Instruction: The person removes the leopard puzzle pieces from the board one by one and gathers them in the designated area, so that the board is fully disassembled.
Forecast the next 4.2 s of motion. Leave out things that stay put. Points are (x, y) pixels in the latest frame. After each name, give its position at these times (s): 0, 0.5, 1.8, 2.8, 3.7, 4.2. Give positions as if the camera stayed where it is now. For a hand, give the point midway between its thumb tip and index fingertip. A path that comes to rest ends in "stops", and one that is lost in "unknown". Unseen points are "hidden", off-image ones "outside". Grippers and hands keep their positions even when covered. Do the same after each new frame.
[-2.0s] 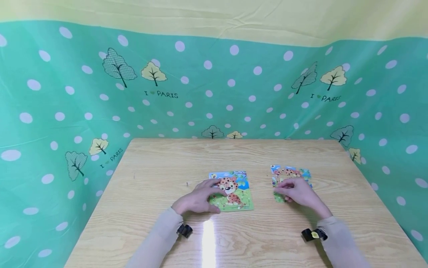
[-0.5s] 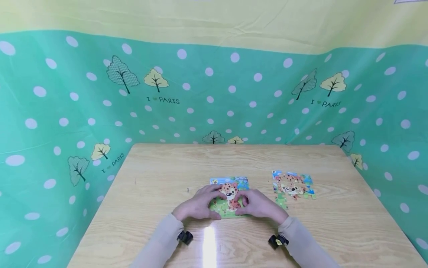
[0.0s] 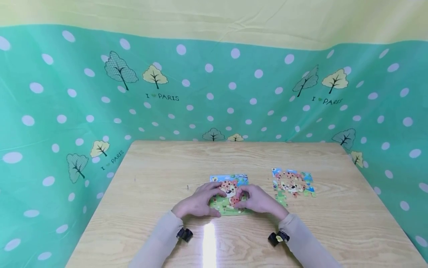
puzzle piece with leopard body: (232, 206) (232, 204) (247, 200) (278, 197) (297, 201) (298, 202)
right hand: (234, 206) (234, 202) (250, 197) (281, 194) (299, 198) (301, 199)

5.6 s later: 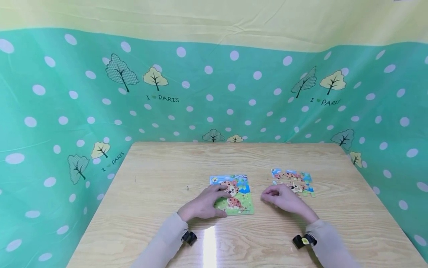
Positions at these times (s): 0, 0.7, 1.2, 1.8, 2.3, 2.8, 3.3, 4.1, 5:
green corner puzzle piece: (247, 207) (247, 207) (247, 207) (247, 207) (245, 206) (246, 205) (247, 205) (260, 202) (279, 199)
right hand: (260, 198) (244, 202) (239, 204) (238, 203) (240, 197) (240, 198) (243, 197) (257, 194) (275, 191)

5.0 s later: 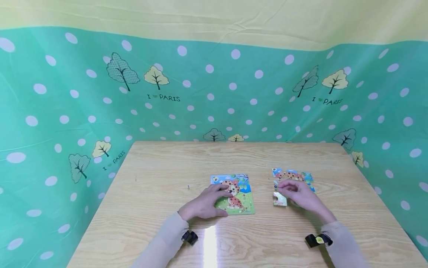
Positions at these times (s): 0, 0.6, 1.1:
green corner puzzle piece: (280, 199) (291, 199) (311, 199)
right hand: (276, 191) (288, 190) (306, 190)

